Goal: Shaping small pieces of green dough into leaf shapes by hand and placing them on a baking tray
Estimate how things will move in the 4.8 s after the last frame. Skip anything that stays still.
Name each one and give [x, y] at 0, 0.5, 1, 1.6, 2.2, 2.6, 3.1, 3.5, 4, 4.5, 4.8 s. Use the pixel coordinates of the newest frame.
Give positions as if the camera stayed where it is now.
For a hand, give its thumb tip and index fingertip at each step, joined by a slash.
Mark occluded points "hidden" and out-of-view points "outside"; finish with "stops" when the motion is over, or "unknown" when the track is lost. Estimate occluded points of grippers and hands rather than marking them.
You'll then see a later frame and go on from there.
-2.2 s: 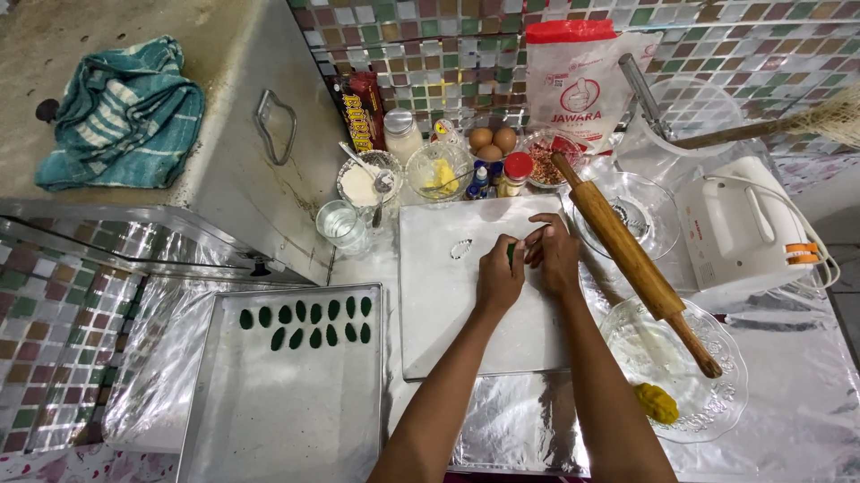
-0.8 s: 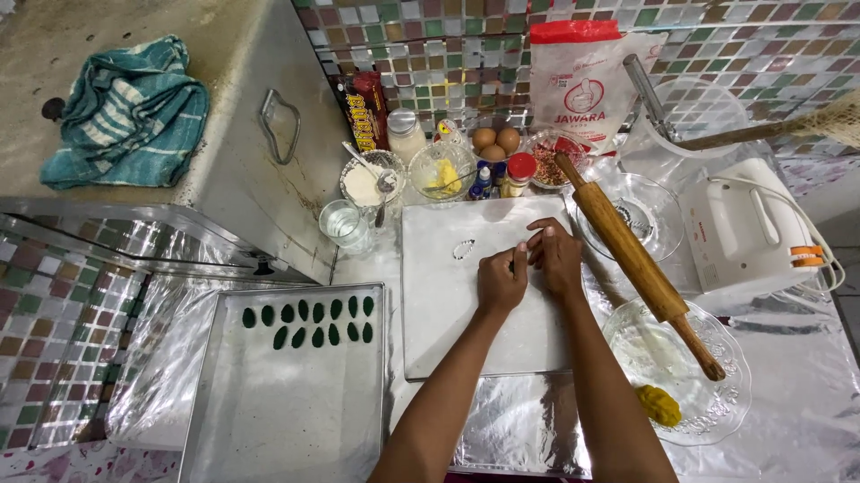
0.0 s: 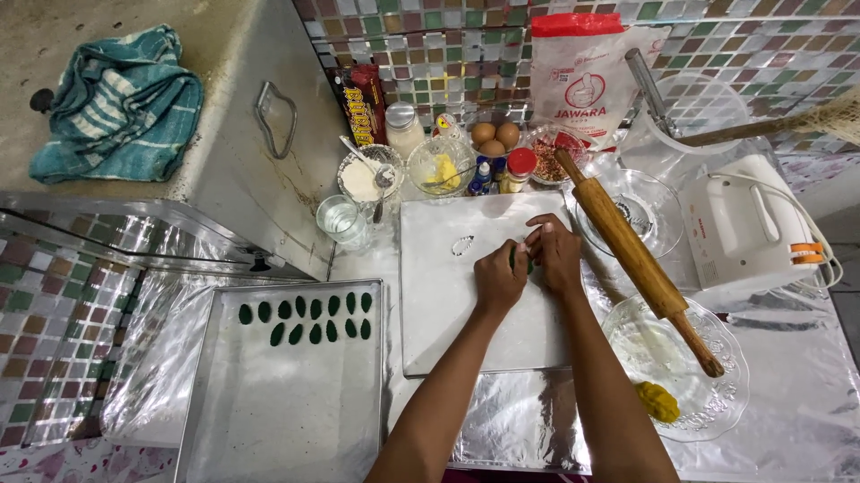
green dough lump: [515, 258] [516, 243] [511, 243] [522, 241] [506, 257] [501, 259] [507, 256] [511, 262] [512, 243] [513, 252] [514, 265]
left hand: [522, 244]/[520, 260] [524, 243]/[522, 230] [513, 242]/[518, 235] [531, 246]/[527, 231] [519, 243]/[525, 252] [508, 234]/[507, 269] [522, 241]/[520, 246] [530, 243]/[528, 268] [527, 241]/[520, 228] [519, 244]/[521, 224] [527, 240]/[526, 271]

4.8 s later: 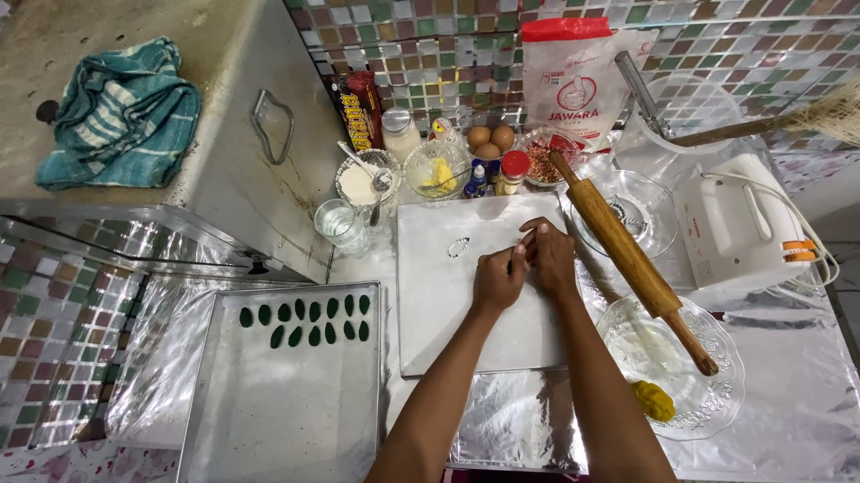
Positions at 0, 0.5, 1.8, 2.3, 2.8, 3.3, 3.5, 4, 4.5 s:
green dough lump: [509, 267] [507, 241] [509, 266] [511, 255] [515, 264] [507, 256] [501, 241] [509, 263] [511, 246]
left hand: [522, 242]/[522, 272] [521, 251]/[509, 229] [517, 241]/[514, 274] [525, 248]/[518, 247] [533, 242]/[525, 268] [519, 243]/[516, 251] [508, 240]/[502, 224] [522, 244]/[516, 264] [534, 247]/[515, 230]

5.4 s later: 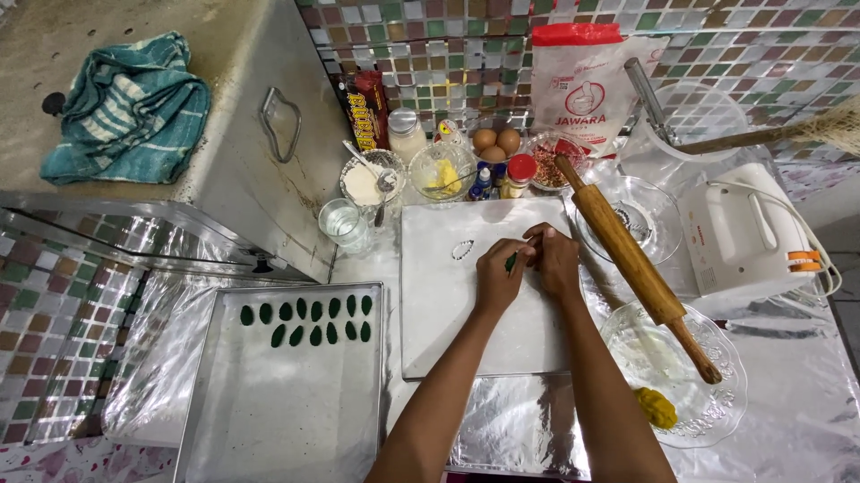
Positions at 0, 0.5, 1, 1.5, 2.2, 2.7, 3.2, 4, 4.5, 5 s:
green dough lump: [511, 262] [507, 269] [512, 255] [510, 257] [508, 245] [508, 257] [515, 266] [507, 259] [508, 264] [507, 243]
left hand: [528, 245]/[531, 252] [515, 245]/[519, 280] [533, 247]/[520, 243] [525, 242]/[526, 236] [517, 249]/[507, 229] [519, 246]/[518, 241] [529, 244]/[532, 264] [523, 244]/[523, 261] [518, 241]/[516, 271] [516, 242]/[509, 219]

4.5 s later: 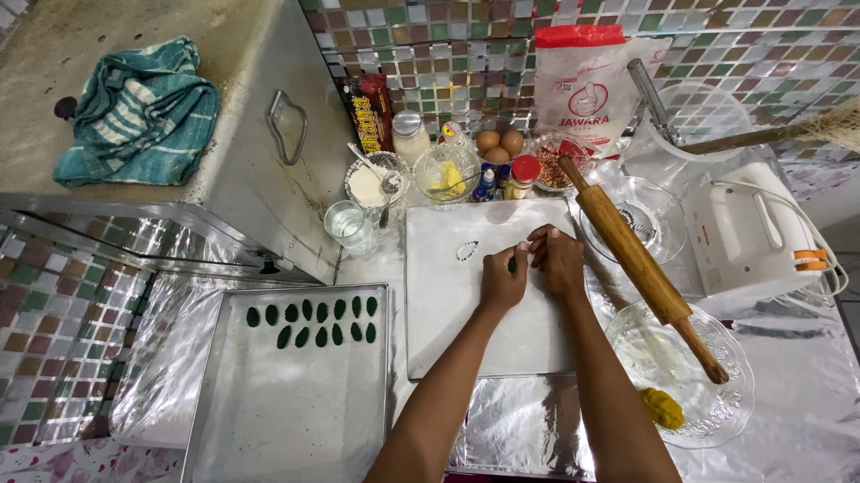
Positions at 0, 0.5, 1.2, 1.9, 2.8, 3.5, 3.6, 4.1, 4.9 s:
green dough lump: [512, 264] [511, 243] [508, 265] [505, 241] [503, 265] [516, 249] [512, 256] [518, 266] [506, 255]
left hand: [522, 242]/[520, 272] [520, 242]/[514, 219] [519, 240]/[521, 276] [516, 240]/[509, 226] [516, 240]/[523, 271] [538, 248]/[519, 231] [529, 246]/[522, 245] [534, 250]/[525, 276] [518, 246]/[513, 234]

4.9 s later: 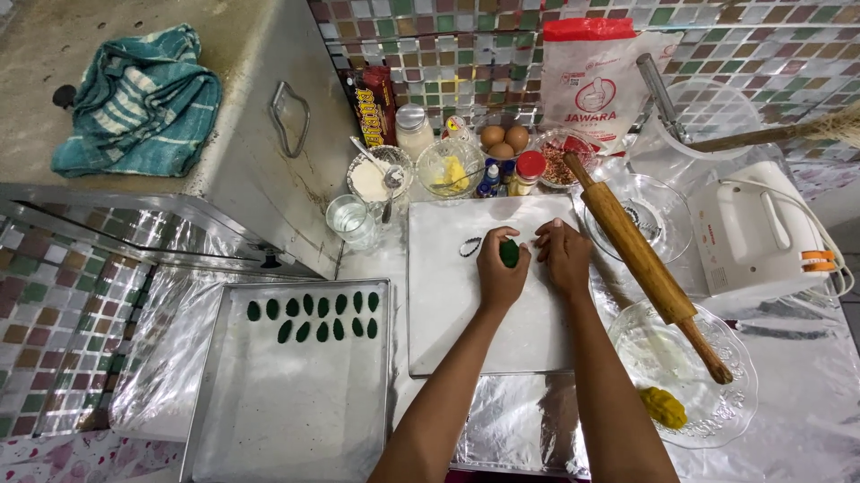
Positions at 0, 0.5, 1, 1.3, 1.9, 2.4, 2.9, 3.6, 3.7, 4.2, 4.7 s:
green dough lump: [509, 252] [512, 263] [518, 237] [523, 256] [519, 265] [508, 244] [516, 251] [507, 250] [510, 248] [524, 262] [511, 254]
left hand: [522, 244]/[517, 231] [523, 238]/[528, 274] [521, 242]/[525, 222] [544, 249]/[540, 241] [536, 242]/[532, 279] [518, 238]/[515, 229] [536, 241]/[516, 229] [522, 239]/[506, 231] [523, 235]/[514, 228] [543, 254]/[533, 268] [525, 235]/[522, 261]

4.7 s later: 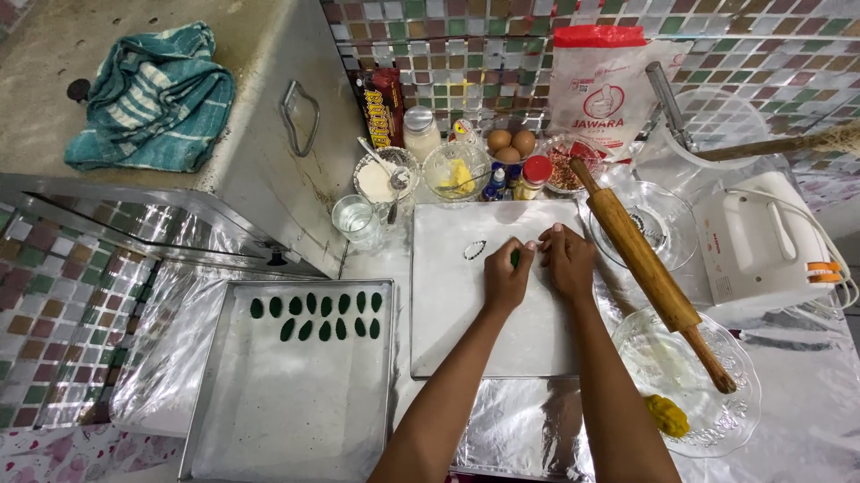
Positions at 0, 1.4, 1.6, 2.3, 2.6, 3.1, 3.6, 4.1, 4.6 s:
left hand: [530, 239]/[526, 265] [532, 246]/[525, 277] [537, 257]/[527, 231] [546, 250]/[539, 275] [540, 245]/[531, 281] [526, 245]/[523, 244] [531, 240]/[528, 273] [533, 243]/[527, 228] [525, 244]/[530, 220]

